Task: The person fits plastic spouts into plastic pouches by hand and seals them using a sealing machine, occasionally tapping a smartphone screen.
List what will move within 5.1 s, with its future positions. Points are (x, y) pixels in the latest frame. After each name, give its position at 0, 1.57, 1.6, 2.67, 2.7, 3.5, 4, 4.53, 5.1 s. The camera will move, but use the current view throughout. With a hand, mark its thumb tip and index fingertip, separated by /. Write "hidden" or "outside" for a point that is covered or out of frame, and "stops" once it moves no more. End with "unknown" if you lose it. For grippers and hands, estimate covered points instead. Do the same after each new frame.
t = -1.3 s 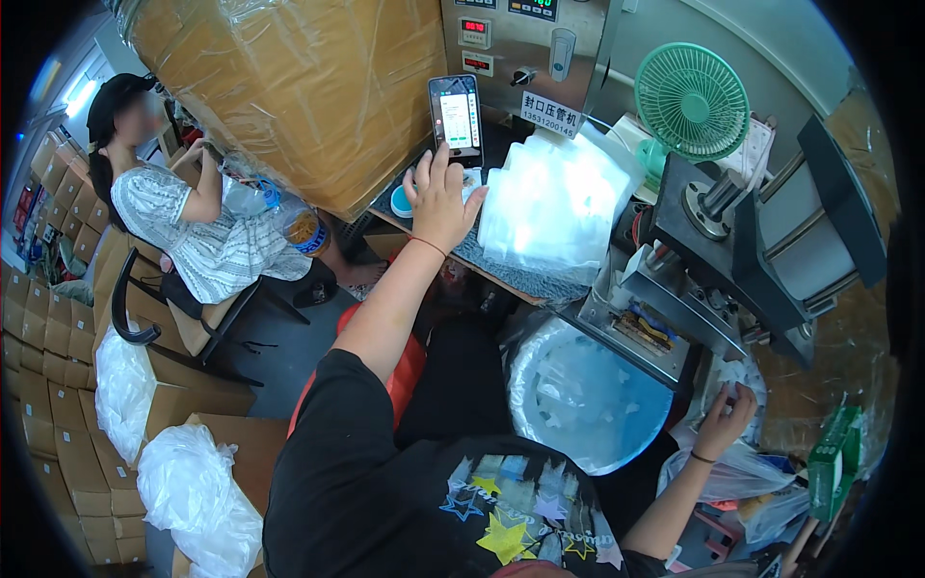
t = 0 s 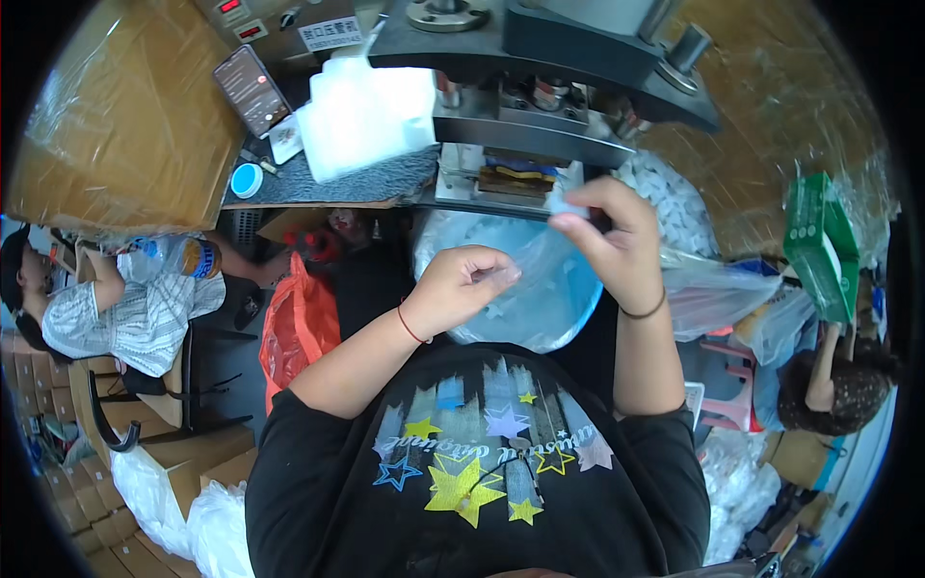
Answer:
clear plastic pouch: (538, 263) (518, 246) (517, 239) hidden hidden hidden hidden hidden hidden
clear plastic pouch: hidden hidden hidden (541, 306) (544, 308) (513, 251) (509, 238) hidden hidden
clear plastic pouch: hidden hidden hidden hidden hidden hidden (438, 193) (557, 271) (558, 310)
white plastic spout: hidden (649, 226) (650, 226) (576, 246) (573, 248) (522, 194) hidden hidden hidden
white plastic spout: hidden hidden hidden hidden hidden hidden (632, 223) (586, 202) (590, 250)
left hand: (511, 274)/(511, 279) (500, 231)/(505, 220) (489, 217)/(486, 205) (530, 292)/(542, 301) (534, 296)/(547, 306) (492, 213)/(495, 201) (417, 219)/(419, 204) (520, 277)/(523, 289) (546, 304)/(554, 315)
right hand: (565, 220)/(575, 209) (645, 230)/(651, 211) (646, 231)/(652, 212) (570, 232)/(572, 228) (572, 235)/(573, 233) (644, 245)/(646, 236) (636, 225)/(633, 213) (601, 204)/(603, 193) (594, 237)/(591, 234)

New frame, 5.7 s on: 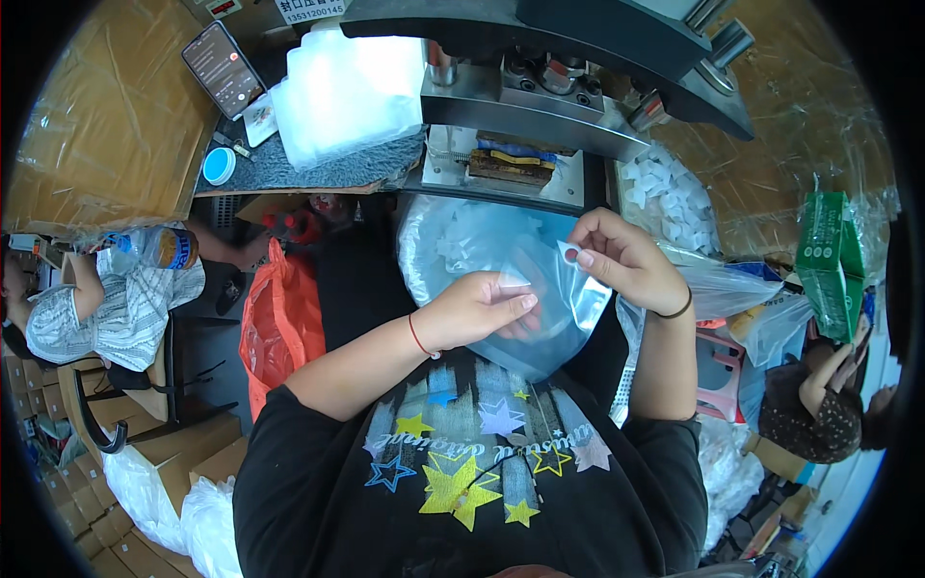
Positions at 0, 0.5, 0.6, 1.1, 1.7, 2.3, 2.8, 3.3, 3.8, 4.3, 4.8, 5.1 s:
clear plastic pouch: (546, 306) (552, 288) (542, 299) (544, 310) (537, 309) (507, 238) (507, 238) hidden hidden hidden hidden hidden
clear plastic pouch: hidden hidden hidden hidden hidden hidden (492, 245) (540, 310) (510, 241) (505, 242) hidden hidden
clear plastic pouch: hidden hidden hidden hidden hidden hidden hidden hidden hidden (409, 176) (531, 307) (540, 283)
white plastic spout: (569, 253) (607, 237) (588, 240) (597, 245) (577, 247) (520, 169) (520, 169) hidden hidden hidden hidden hidden
white plastic spout: hidden hidden hidden hidden hidden hidden (643, 217) (574, 258) (516, 182) (511, 178) hidden hidden
white plastic spout: hidden hidden hidden hidden hidden hidden hidden hidden hidden (633, 209) (578, 239) (568, 225)
left hand: (532, 299)/(540, 308) (521, 295)/(515, 299) (526, 298)/(523, 305) (536, 305)/(538, 312) (529, 307)/(540, 309) (387, 144)/(370, 110) (457, 248)/(461, 245) (532, 297)/(542, 302) (486, 205)/(486, 193) (402, 205)/(403, 191) (528, 288)/(538, 295) (537, 296)/(544, 299)
right hand: (581, 262)/(572, 243) (603, 243)/(597, 219) (589, 245)/(585, 231) (602, 239)/(595, 235) (624, 230)/(625, 213) (642, 206)/(640, 185) (642, 219)/(631, 202) (580, 236)/(576, 233) (651, 205)/(654, 195) (628, 209)/(631, 201) (576, 223)/(580, 223) (585, 221)/(589, 222)

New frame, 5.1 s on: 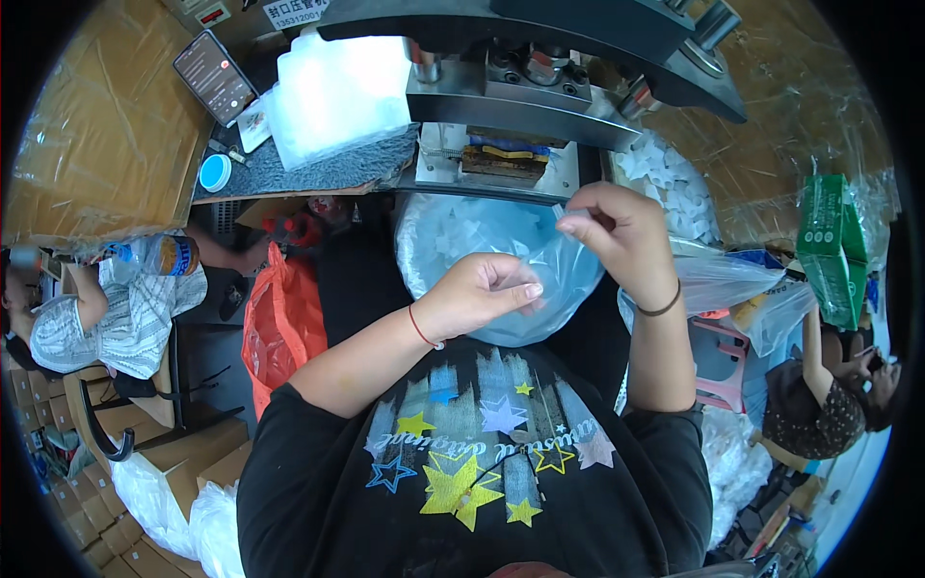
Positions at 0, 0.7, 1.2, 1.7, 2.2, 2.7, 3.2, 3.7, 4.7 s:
clear plastic pouch: (538, 277) (505, 237) (503, 233) hidden hidden hidden hidden hidden hidden
clear plastic pouch: hidden hidden (397, 169) (519, 279) (534, 288) (501, 236) (501, 236) hidden hidden
clear plastic pouch: hidden hidden hidden hidden hidden hidden (468, 217) (531, 298) (499, 242)
white plastic spout: (564, 218) (510, 175) hidden hidden hidden hidden hidden hidden hidden
white plastic spout: hidden (643, 190) (647, 204) (557, 230) (566, 229) (508, 164) hidden hidden hidden
white plastic spout: hidden hidden hidden hidden hidden (647, 190) (560, 219) (569, 234) hidden
left hand: (535, 291)/(543, 293) (498, 202)/(504, 197) (385, 195)/(389, 187) (514, 271)/(522, 278) (531, 285)/(542, 288) (415, 140)/(391, 115) (434, 232)/(438, 229) (528, 288)/(540, 293) (416, 222)/(421, 214)
right hand: (580, 214)/(584, 214) (644, 198)/(644, 179) (631, 208)/(636, 192) (559, 215)/(563, 215) (615, 197)/(613, 182) (646, 198)/(648, 181) (571, 223)/(564, 209) (588, 224)/(580, 209) (589, 216)/(595, 215)

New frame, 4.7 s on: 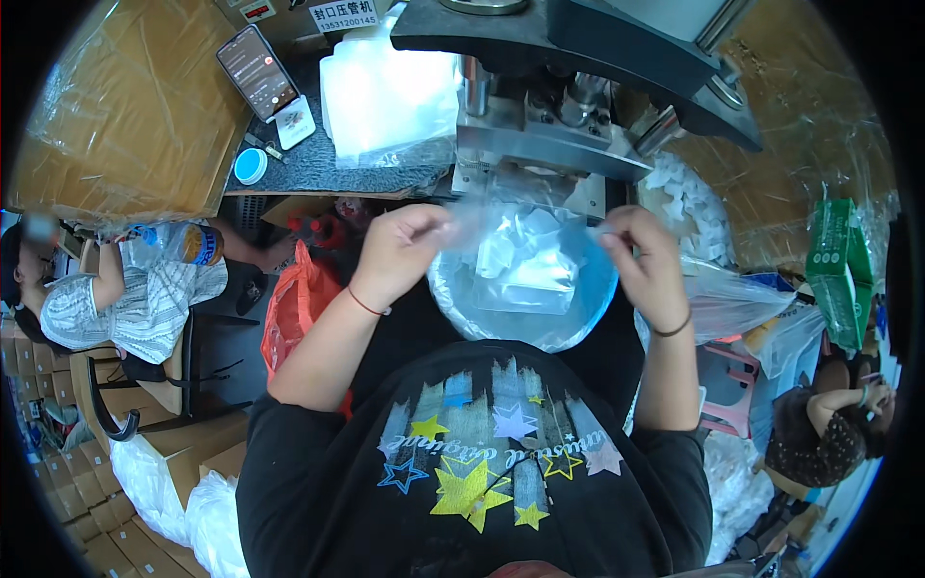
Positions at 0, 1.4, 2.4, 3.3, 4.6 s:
clear plastic pouch: (484, 214) (532, 244) hidden hidden hidden
clear plastic pouch: hidden hidden (546, 262) (566, 287) (532, 224)
white plastic spout: (598, 234) (543, 186) hidden hidden hidden
white plastic spout: hidden hidden (611, 237) (639, 238) hidden
left hand: (450, 230)/(454, 223) (518, 222)/(513, 210) (509, 274)/(505, 274) (547, 302)/(547, 305) (427, 195)/(425, 161)
right hand: (614, 234)/(619, 233) (664, 219)/(668, 208) (620, 224)/(607, 223) (646, 227)/(640, 223) (683, 242)/(684, 233)

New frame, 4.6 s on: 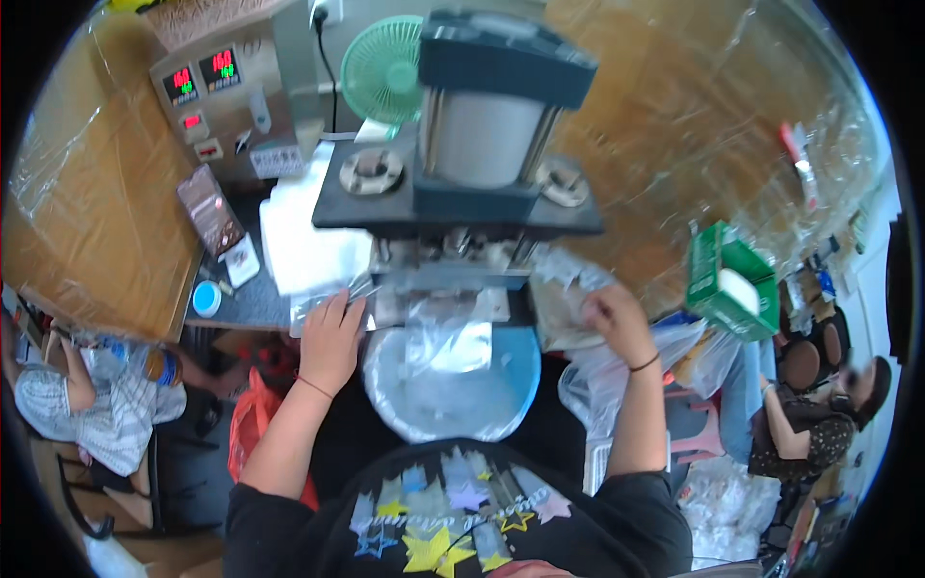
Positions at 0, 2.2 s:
clear plastic pouch: (330, 303) (446, 355)
left hand: (358, 324)/(353, 295) (365, 336)/(369, 333)
right hand: (585, 316)/(585, 308) (566, 315)/(556, 298)

